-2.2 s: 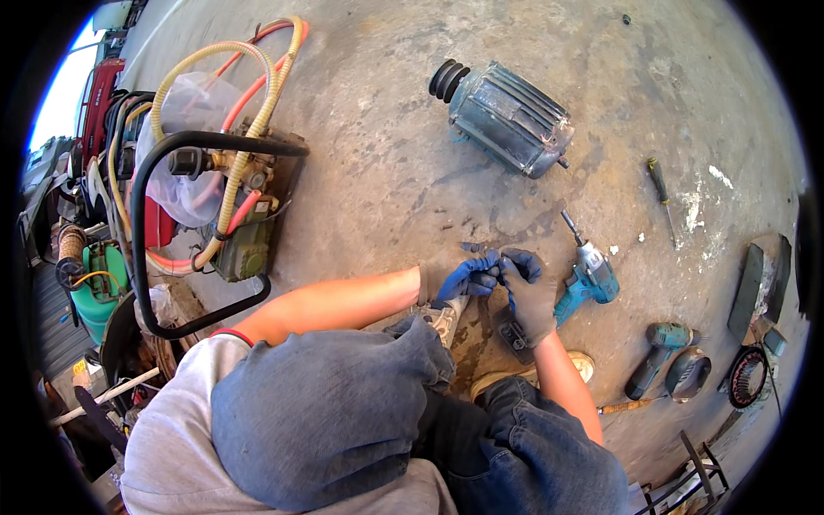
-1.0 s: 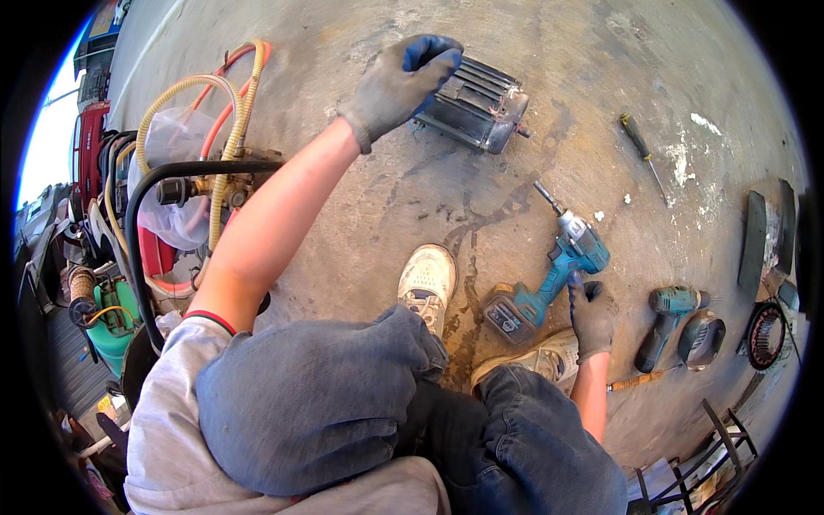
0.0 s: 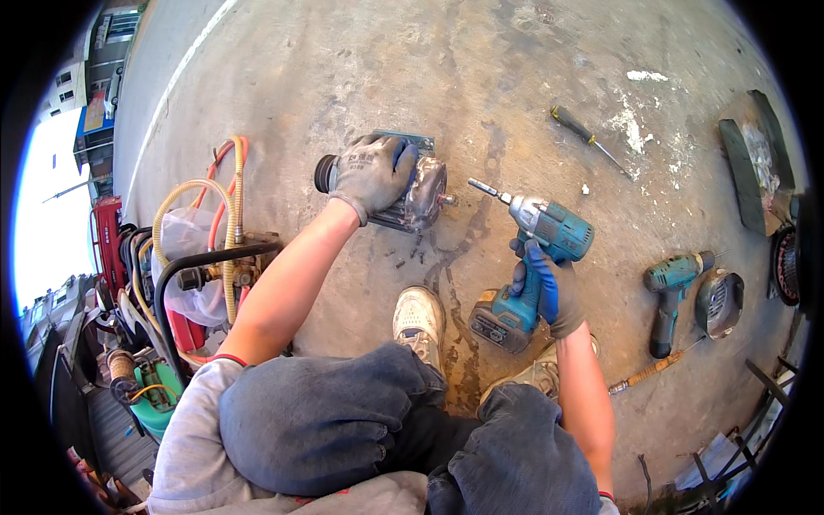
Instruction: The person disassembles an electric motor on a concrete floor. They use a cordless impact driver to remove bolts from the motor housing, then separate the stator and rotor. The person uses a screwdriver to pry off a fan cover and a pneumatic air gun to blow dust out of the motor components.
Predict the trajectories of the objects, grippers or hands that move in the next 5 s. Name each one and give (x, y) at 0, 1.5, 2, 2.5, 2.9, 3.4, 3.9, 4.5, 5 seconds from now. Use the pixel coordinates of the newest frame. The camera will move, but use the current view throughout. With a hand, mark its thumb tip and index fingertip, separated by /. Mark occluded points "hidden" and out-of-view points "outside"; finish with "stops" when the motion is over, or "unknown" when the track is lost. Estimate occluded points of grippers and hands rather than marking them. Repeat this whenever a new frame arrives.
finned teal motor housing: (402, 184) (395, 210) (396, 210) (395, 209) (396, 209) (394, 215) (397, 210) (400, 204) (407, 157)
rotor with end cap and pulley: (328, 174) (329, 192) (329, 192) (329, 191) (328, 192) (327, 196) (327, 193) (328, 189) (337, 138)
blue cordless impact driver: (538, 251) (521, 238) (512, 227) (510, 224) (509, 225) (507, 228) (509, 228) (529, 240) (549, 274)
left hand: (414, 149)/(403, 144) (394, 201)/(393, 179) (394, 201)/(394, 178) (394, 201)/(394, 179) (394, 202)/(394, 178) (393, 210)/(392, 184) unknown
right hand: (531, 245)/(521, 247) (506, 241)/(492, 250) (496, 234)/(483, 248) (496, 235)/(481, 248) (495, 235)/(482, 249) (494, 238)/(481, 249) (497, 236)/(483, 247) (517, 240)/(501, 249) (542, 270)/(524, 273)

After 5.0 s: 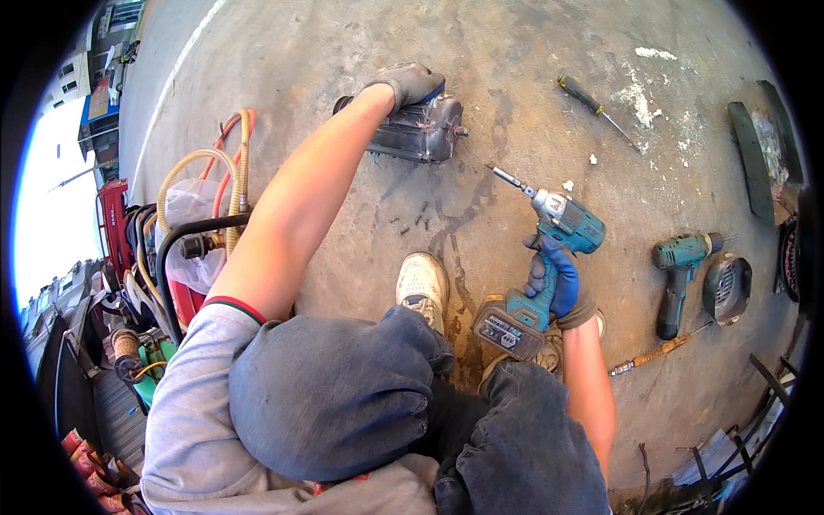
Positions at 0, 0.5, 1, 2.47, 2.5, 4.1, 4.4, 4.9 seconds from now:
finned teal motor housing: (415, 126) (409, 121) (409, 121) (441, 125) (451, 122) (519, 100) (527, 101) (512, 99)
rotor with end cap and pulley: (344, 107) (348, 116) (348, 116) (372, 109) (384, 104) (485, 86) (490, 81) (388, 32)
blue cordless impact driver: (556, 242) (520, 250) (495, 245) (588, 270) stops
left hand: (441, 78)/(430, 87) (415, 219)/(412, 182) (415, 208)/(418, 193) (384, 105)/(387, 97) (397, 107)/(398, 94) (490, 129)/(492, 69) (492, 122)/(490, 59) (331, 13)/outside
right hand: (549, 239)/(531, 243) (512, 249)/(497, 257) (490, 245)/(476, 254) (565, 283)/(578, 285) (567, 284)/(578, 285) (401, 288)/(455, 276) (404, 274)/(442, 271) (385, 270)/(424, 260)

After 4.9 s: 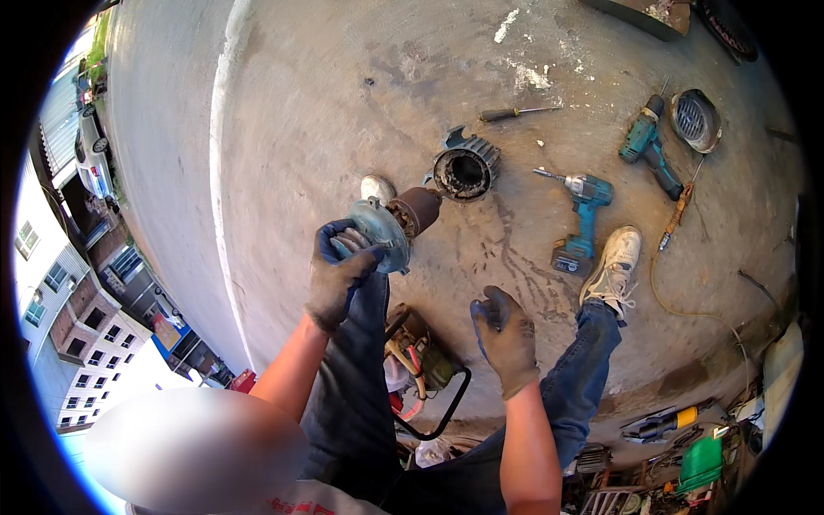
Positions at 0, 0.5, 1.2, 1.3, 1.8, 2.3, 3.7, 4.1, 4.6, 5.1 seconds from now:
rotor with end cap and pulley: (393, 224) (374, 225) (381, 204) (384, 199) (407, 110) (430, 80) (413, 74) (395, 81) (396, 80) (405, 76)
orange air blow gun with hose: (678, 209) (678, 209) (678, 209) (678, 209) (678, 209) (678, 209) (477, 123) (460, 122) (479, 120) (497, 108)
left hand: (374, 250)/(354, 224) (325, 246)/(344, 244) (342, 234)/(374, 221) (343, 229)/(376, 217) (370, 123)/(386, 124) (388, 93)/(404, 99) (411, 108)/(375, 92) (399, 115)/(375, 99) (408, 109)/(384, 109) (417, 105)/(378, 106)
right hand: (475, 310)/(488, 292) (481, 308)/(493, 292) (490, 307)/(502, 294) (491, 307)/(503, 294) (478, 306)/(492, 292) (673, 267)/(691, 250) (486, 139)/(491, 125) (472, 139)/(480, 129) (493, 137)/(500, 127) (501, 130)/(509, 118)

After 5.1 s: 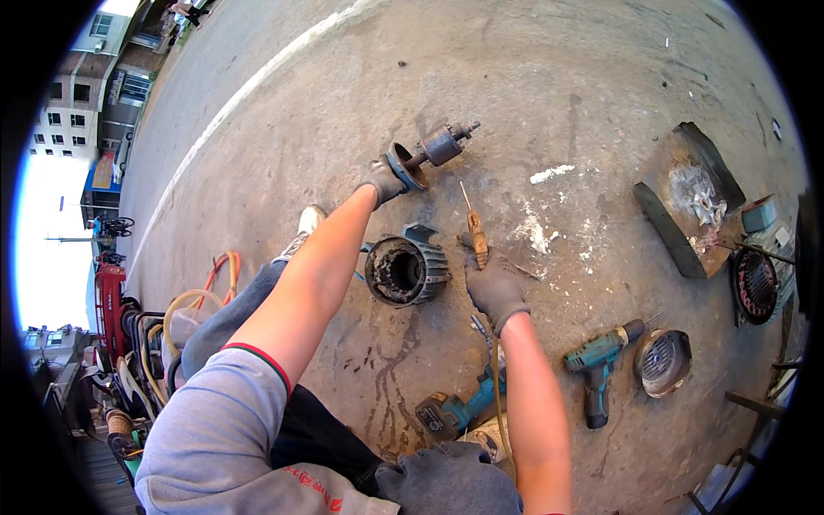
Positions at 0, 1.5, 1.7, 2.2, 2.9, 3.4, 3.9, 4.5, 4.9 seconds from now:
orange air blow gun with hose: (478, 238) (446, 225) (463, 239) (465, 246) (447, 215) (447, 195) (443, 194) (461, 215) (495, 273)
left hand: (413, 185)/(383, 160) (390, 178)/(388, 138) (395, 180)/(390, 141) (391, 171)/(388, 140) (389, 174)/(390, 141) (392, 173)/(391, 141) (389, 172)/(389, 140) (389, 170)/(389, 138) (385, 184)/(380, 148)
right hand: (465, 260)/(481, 255) (440, 244)/(454, 251) (447, 262)/(457, 270) (447, 268)/(457, 281) (432, 234)/(432, 249) (434, 220)/(434, 237) (427, 222)/(425, 238) (442, 238)/(444, 251) (473, 285)/(470, 291)

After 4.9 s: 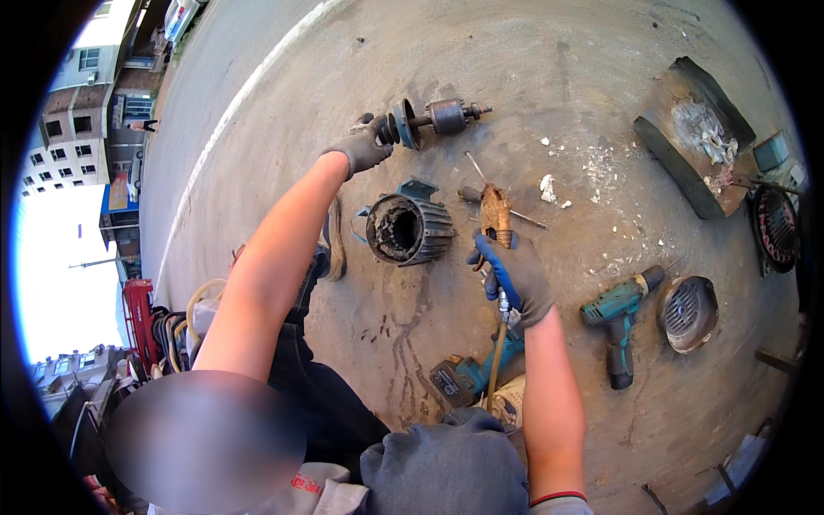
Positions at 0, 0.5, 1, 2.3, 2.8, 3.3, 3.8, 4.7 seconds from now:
blue cordless impact driver: (484, 366) (484, 366) (484, 366) (509, 341) (421, 345) (326, 298) stops
teal cordless drill: (617, 318) (617, 318) (617, 318) (610, 377) (632, 447) (623, 458) stops
orange air blow gun with hose: (494, 214) (533, 243) (588, 352) (526, 437) stops
round metal fan cover: (688, 313) (688, 313) (688, 313) (688, 313) (688, 313) (709, 333) (674, 473) (661, 481)
black and yellow screwdriver: (506, 210) (506, 210) (506, 210) (506, 210) (506, 210) (506, 210) (506, 210) (434, 314)
left hand: (393, 149)/(385, 117) (353, 213)/(351, 198) (414, 249)/(411, 216) (524, 364)/(519, 302) (412, 356)/(447, 315) (323, 308)/(341, 277) (388, 321)/(403, 298) (423, 322)/(428, 315)
right hand: (482, 236)/(481, 245) (515, 269)/(506, 269) (578, 373)/(578, 353) (603, 404)/(632, 397) (639, 438)/(656, 447) (703, 358)/(698, 353) (656, 480)/(659, 478) (700, 439)/(712, 444)

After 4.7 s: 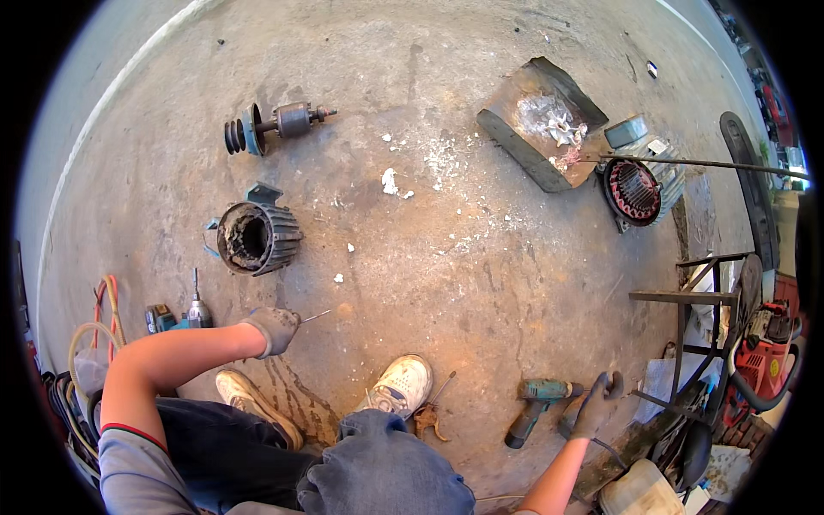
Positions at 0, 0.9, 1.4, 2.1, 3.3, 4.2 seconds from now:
finned teal motor housing: (257, 236) (257, 236) (257, 236) (261, 233) (416, 255) (587, 286)
black and yellow screwdriver: (296, 322) (266, 291) (276, 276) stops
long-handled metal dustpan: (546, 124) (524, 177) (520, 231) (512, 235) stops
left hand: (287, 332)/(290, 324) (237, 276)/(234, 255) (239, 260)/(242, 238) (235, 249)/(241, 235) (333, 210)/(356, 184) (561, 302)/(555, 304)
right hand: (600, 372)/(615, 373) (524, 251)/(523, 239) (499, 313)/(508, 300) (442, 330)/(462, 294) (424, 341)/(480, 231) (568, 236)/(604, 249)

